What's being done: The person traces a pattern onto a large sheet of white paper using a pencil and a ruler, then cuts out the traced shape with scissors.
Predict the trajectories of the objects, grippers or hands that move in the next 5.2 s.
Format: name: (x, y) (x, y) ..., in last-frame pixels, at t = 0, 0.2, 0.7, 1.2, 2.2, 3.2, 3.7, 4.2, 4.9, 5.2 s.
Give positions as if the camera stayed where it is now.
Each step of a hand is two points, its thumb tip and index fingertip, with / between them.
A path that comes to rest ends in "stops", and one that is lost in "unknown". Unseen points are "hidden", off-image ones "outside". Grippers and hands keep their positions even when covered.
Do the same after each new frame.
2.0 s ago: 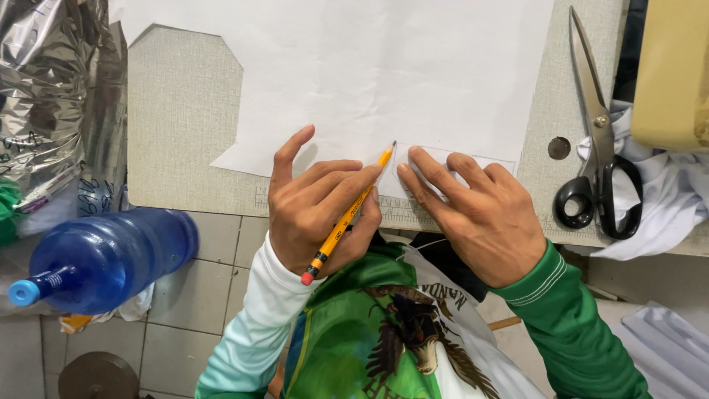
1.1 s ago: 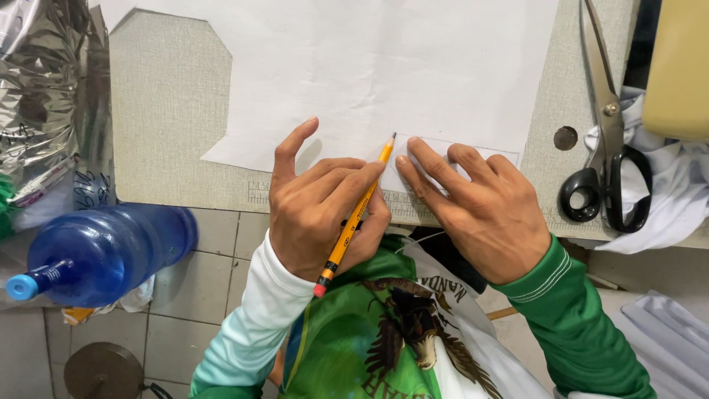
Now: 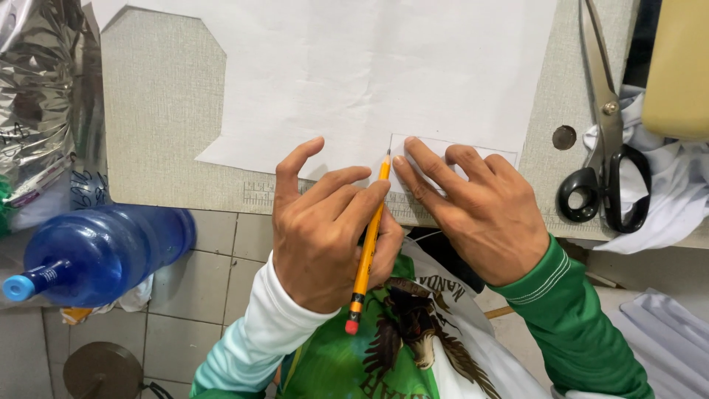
yellow pencil with red eraser: (370, 241) (367, 250) (364, 256) (344, 260) (351, 266) (337, 223) (311, 165) (328, 160) (328, 155) (329, 154)
left hand: (369, 207)/(384, 194) (363, 213)/(382, 204) (363, 219)/(380, 207) (348, 221)/(367, 209) (368, 224)/(383, 217) (377, 207)/(382, 205) (374, 177)/(370, 183) (375, 177)/(380, 182) stops
right hand: (440, 176)/(401, 161) (442, 175)/(402, 161) (440, 174)/(401, 161) (452, 179)/(400, 162) (445, 163)/(406, 164) stops

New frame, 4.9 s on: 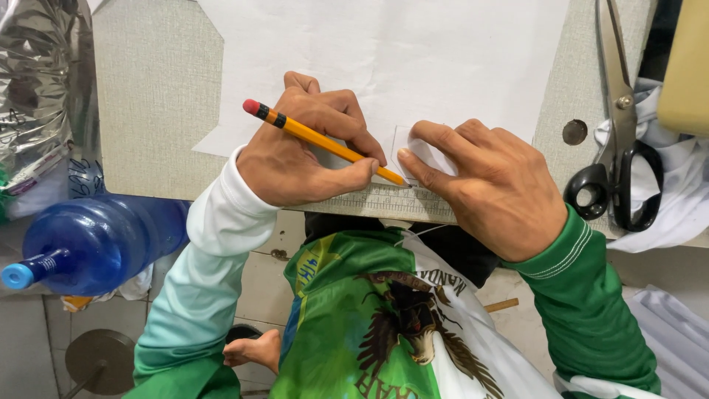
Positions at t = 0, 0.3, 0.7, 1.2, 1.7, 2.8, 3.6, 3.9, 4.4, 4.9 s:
yellow pencil with red eraser: (328, 145) (329, 144) (314, 130) (293, 114) (252, 103) (334, 108) (326, 104) stops
small white paper template: (446, 163) (446, 163) (446, 163) (446, 163) (446, 163) (480, 165) (529, 161) (523, 156) (455, 122) (448, 117)
left hand: (372, 164)/(382, 169) (374, 166)/(381, 170) (361, 148)/(367, 156) (344, 131)/(348, 138) (303, 81)/(308, 60) (371, 145)/(359, 66) (362, 127)/(356, 61) (361, 122)/(355, 60) (358, 120)/(351, 56) (358, 119)/(351, 55)
right hand: (455, 155)/(407, 154) (453, 155)/(407, 156) (447, 155)/(405, 156) (448, 153)/(405, 156) (459, 153)/(410, 157) (445, 181)/(441, 151) (423, 350)/(411, 331) (509, 216)/(543, 171) (476, 145)/(480, 93) (455, 134)/(465, 103)

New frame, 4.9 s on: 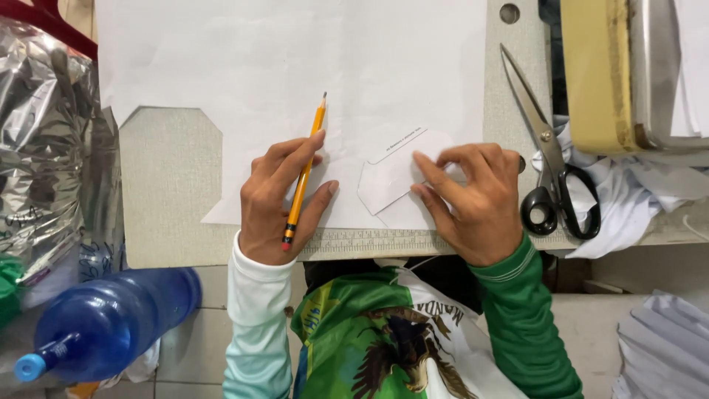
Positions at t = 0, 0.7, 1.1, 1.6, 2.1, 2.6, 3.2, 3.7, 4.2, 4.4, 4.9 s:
yellow pencil with red eraser: (306, 172) (443, 241) (544, 240) (511, 211) (510, 208) stops
small white paper template: (405, 170) (428, 169) (420, 165) (425, 157) stops
left hand: (334, 181)/(320, 137) (447, 232)/(458, 212) (385, 173)/(383, 155) (375, 158)/(377, 152) stops
right hand: (415, 182)/(417, 157) (433, 213)/(457, 185) (538, 175)/(525, 155) (491, 168)/(474, 159) (492, 165)/(476, 160) (479, 164)/(479, 159) stops

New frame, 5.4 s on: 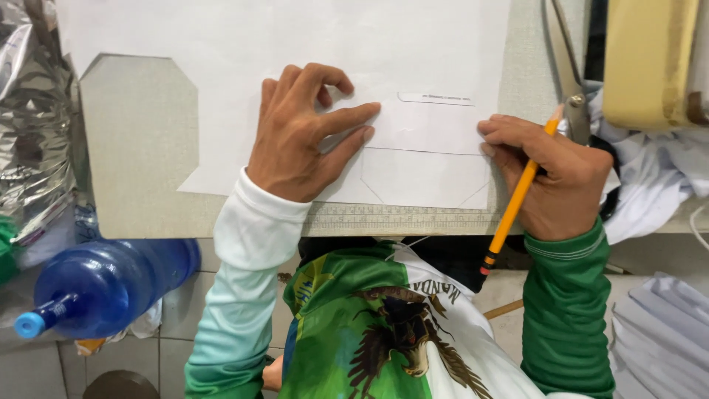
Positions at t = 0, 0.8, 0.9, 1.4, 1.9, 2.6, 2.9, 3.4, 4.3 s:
yellow pencil with red eraser: (523, 188) (521, 186) (522, 187) (524, 186) (522, 187) (517, 192) (521, 192) (620, 208) (528, 214)
left hand: (370, 126)/(374, 111) (408, 147)/(443, 141) (425, 144)/(447, 139) (388, 129)/(433, 125) (381, 124)/(432, 124) (445, 173)/(472, 143) (462, 206)/(471, 144) (470, 212)/(472, 146) (465, 215)/(474, 142)
right hand: (484, 137)/(490, 136) (493, 138)/(490, 134) (494, 138)/(490, 134) (488, 138)/(489, 136) (483, 140)/(487, 141) (488, 145)/(486, 138) (490, 145)/(485, 137) (556, 131)/(539, 109) (507, 172)/(506, 159)

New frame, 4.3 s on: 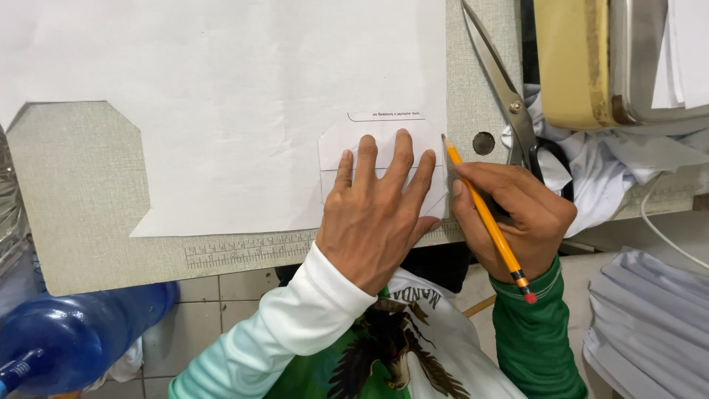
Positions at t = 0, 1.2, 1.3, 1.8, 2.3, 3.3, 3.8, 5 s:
yellow pencil with red eraser: (487, 218) (488, 221) (486, 226) (545, 214) (507, 160) (515, 177) (527, 193) (469, 97)
right hand: (463, 179)/(461, 166) (459, 184)/(460, 171) (459, 185)/(458, 176) (507, 179)/(504, 155) (459, 144)/(467, 123) (469, 160)/(477, 143) (482, 174)/(489, 157) (411, 97)/(409, 86)

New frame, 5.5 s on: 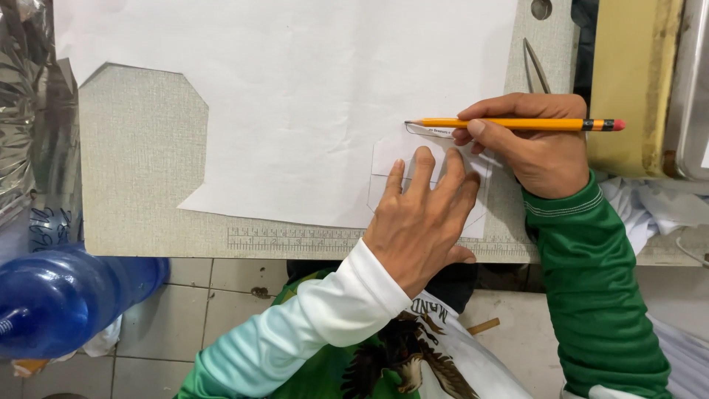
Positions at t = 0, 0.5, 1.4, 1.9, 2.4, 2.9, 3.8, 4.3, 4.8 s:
yellow pencil with red eraser: (515, 124) (511, 127) (529, 134) (568, 145) (581, 151) (585, 157) (488, 154) (465, 159) (461, 150)
right hand: (466, 119)/(462, 116) (462, 123)/(460, 117) (468, 125)/(471, 122) (507, 145)/(504, 127) (559, 155)/(515, 137) (526, 144)/(521, 134) (465, 149)/(474, 122) (463, 160)/(457, 128) (458, 156)/(457, 124)

